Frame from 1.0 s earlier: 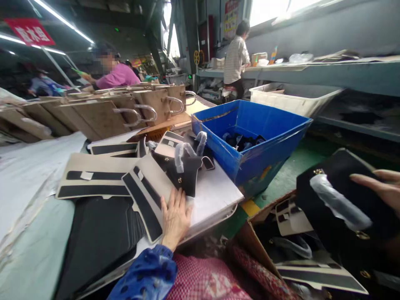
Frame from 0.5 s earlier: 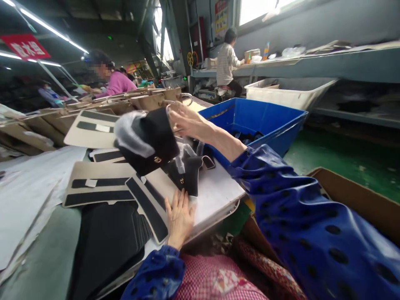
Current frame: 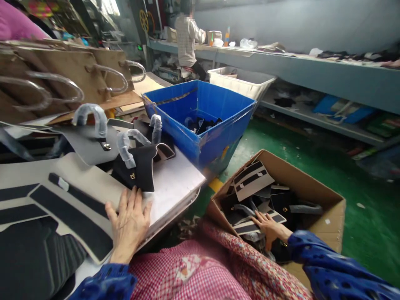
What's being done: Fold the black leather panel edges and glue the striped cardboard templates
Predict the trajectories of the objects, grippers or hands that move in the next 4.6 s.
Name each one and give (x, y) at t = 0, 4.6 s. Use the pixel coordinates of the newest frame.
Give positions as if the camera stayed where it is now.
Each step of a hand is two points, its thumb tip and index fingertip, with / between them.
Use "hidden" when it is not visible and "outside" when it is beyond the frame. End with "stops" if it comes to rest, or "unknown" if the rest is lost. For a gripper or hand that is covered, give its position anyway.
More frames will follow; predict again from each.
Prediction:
right hand: (248, 223)/(245, 212) (129, 120)/(132, 114)

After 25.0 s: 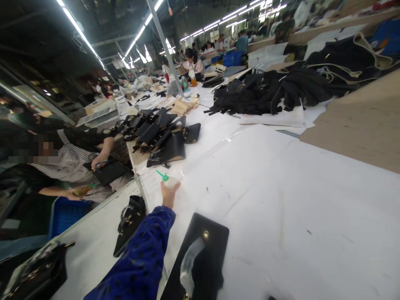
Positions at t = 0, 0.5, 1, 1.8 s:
glue bottle with green nozzle: (170, 182) outside outside outside
left hand: (174, 179)/(171, 177) outside unknown

